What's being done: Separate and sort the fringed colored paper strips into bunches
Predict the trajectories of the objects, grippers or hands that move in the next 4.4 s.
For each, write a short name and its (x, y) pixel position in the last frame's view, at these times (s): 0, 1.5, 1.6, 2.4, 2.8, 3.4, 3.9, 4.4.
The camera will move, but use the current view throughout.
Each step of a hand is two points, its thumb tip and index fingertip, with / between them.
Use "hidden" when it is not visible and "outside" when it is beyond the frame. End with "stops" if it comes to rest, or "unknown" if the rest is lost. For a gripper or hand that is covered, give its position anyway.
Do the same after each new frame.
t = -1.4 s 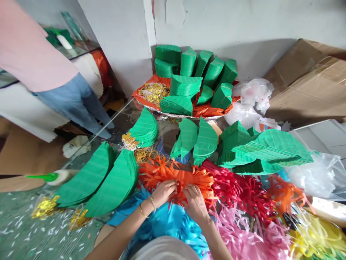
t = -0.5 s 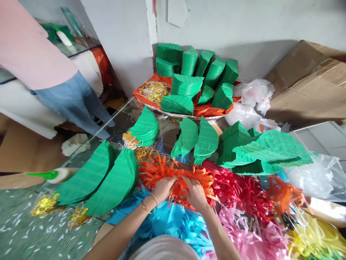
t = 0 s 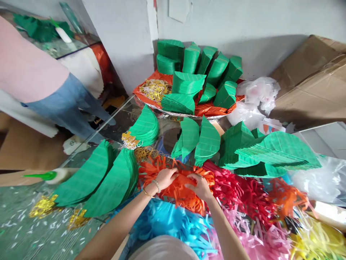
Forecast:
orange fringed paper bunch: (183, 177) (186, 177) (187, 177) (186, 178) (184, 174) (182, 170) stops
left hand: (177, 175)/(177, 173) (176, 187)/(185, 179) (174, 188)/(185, 179) (177, 183)/(185, 177) (177, 181)/(184, 177) (174, 173)/(173, 175) (171, 169)/(173, 167) (179, 177)/(184, 173)
right hand: (188, 183)/(187, 178) (190, 180)/(192, 176) (194, 181)/(193, 175) (193, 188)/(191, 179) (190, 183)/(185, 179) (193, 175)/(191, 178) (192, 172)/(193, 173) (186, 177)/(185, 178)

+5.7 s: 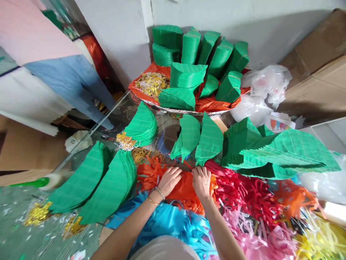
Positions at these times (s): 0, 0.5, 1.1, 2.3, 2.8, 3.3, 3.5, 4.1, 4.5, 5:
orange fringed paper bunch: (186, 168) (182, 167) (182, 166) (188, 172) outside outside outside outside outside outside
left hand: (176, 177)/(183, 177) (180, 173)/(185, 174) (176, 173)/(175, 173) (178, 168)/(184, 166) outside outside outside outside outside outside
right hand: (195, 173)/(192, 173) (187, 175)/(184, 174) (188, 172)/(188, 173) (195, 178)/(196, 167) (223, 212)/(218, 198) outside outside outside outside (268, 226)/(266, 229)

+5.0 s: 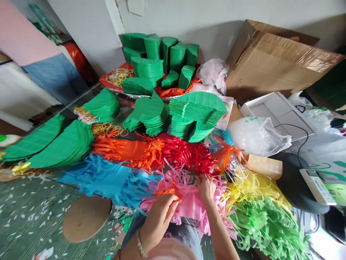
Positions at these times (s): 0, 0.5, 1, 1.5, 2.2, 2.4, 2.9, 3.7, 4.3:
orange fringed paper bunch: (169, 194) (175, 209) (174, 213) (175, 209) (179, 206) (178, 202) (173, 206) (178, 200) (182, 201)
left hand: (175, 203)/(180, 204) (179, 204)/(180, 209) (180, 210)/(181, 212) (180, 213)/(182, 217) (181, 216)/(184, 220) (182, 216)/(185, 220) (180, 213)/(182, 218) (178, 212)/(180, 212) (180, 208)/(181, 210)
right hand: (198, 176)/(199, 180) (184, 210)/(188, 205) (187, 213)/(186, 209) (187, 212)/(186, 214) (186, 219)/(187, 219) (187, 217)/(186, 218) (186, 215)/(186, 218) (186, 212)/(184, 214) (185, 209)/(184, 210)

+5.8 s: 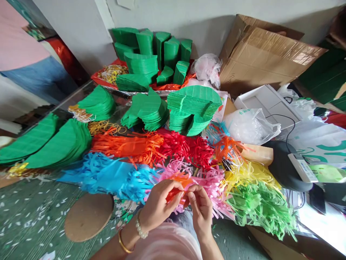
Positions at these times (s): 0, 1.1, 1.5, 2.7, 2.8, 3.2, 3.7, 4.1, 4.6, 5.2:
orange fringed paper bunch: (180, 190) (181, 204) (179, 186) (183, 197) (186, 196) (195, 201) (204, 199) (202, 172) (228, 143) (228, 144)
pink fringed paper bunch: (192, 179) (192, 179) (192, 179) (192, 179) (192, 179) (192, 179) (192, 179) (192, 179) (192, 179) (189, 187)
left hand: (180, 192)/(182, 194) (186, 197)/(187, 200) (186, 196)/(187, 199) (195, 193)/(189, 193) (196, 192)/(189, 192) (207, 192)/(208, 194) (216, 184)/(214, 182) (211, 173)/(209, 170) (187, 187)/(188, 190) (158, 175)/(159, 162)
right hand: (191, 193)/(189, 193) (192, 197)/(189, 199) (193, 198)/(190, 198) (200, 195)/(195, 197) (203, 195)/(198, 197) (211, 194)/(206, 195) (221, 180)/(217, 183) (220, 162)/(217, 164) (235, 157)/(234, 157) (203, 194)/(204, 176)

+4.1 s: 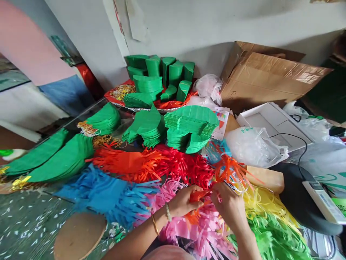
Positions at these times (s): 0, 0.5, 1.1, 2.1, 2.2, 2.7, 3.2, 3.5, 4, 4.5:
orange fringed paper bunch: (199, 198) (231, 163) stops
pink fringed paper bunch: (183, 224) (183, 224) (178, 219) (197, 243) (196, 239) (194, 235) (191, 220) (193, 221) (196, 223) (187, 223)
left hand: (205, 204)/(204, 198) (180, 215)/(181, 220) (152, 197)/(154, 181) (186, 236)/(195, 225) (188, 240)/(197, 228) (182, 224)/(188, 220) (176, 202)/(175, 204) (177, 205)/(183, 197) (184, 222)/(193, 212) (171, 210)/(174, 200)
right hand: (217, 190)/(214, 191) (237, 182)/(236, 182) (200, 225)/(202, 202) (199, 230)/(197, 216) (194, 238)/(191, 226) (199, 230)/(195, 230) (203, 212)/(201, 218) (201, 210)/(201, 212) (202, 219)/(196, 207) (197, 230)/(191, 215)

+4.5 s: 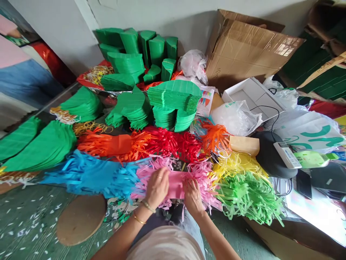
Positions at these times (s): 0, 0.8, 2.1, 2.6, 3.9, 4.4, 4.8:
pink fringed paper bunch: (176, 181) (182, 177) (182, 175) stops
left hand: (164, 178)/(166, 170) (175, 185)/(182, 181) (178, 177)/(183, 175) (173, 171)/(173, 172) (178, 173)/(182, 174) (177, 172)/(177, 173) (176, 171)/(176, 172)
right hand: (188, 191)/(182, 182) (186, 187)/(181, 179) (188, 178)/(185, 176) (193, 173)/(190, 174) (185, 175)/(181, 173) (189, 173)/(185, 173) (189, 172)/(186, 171)

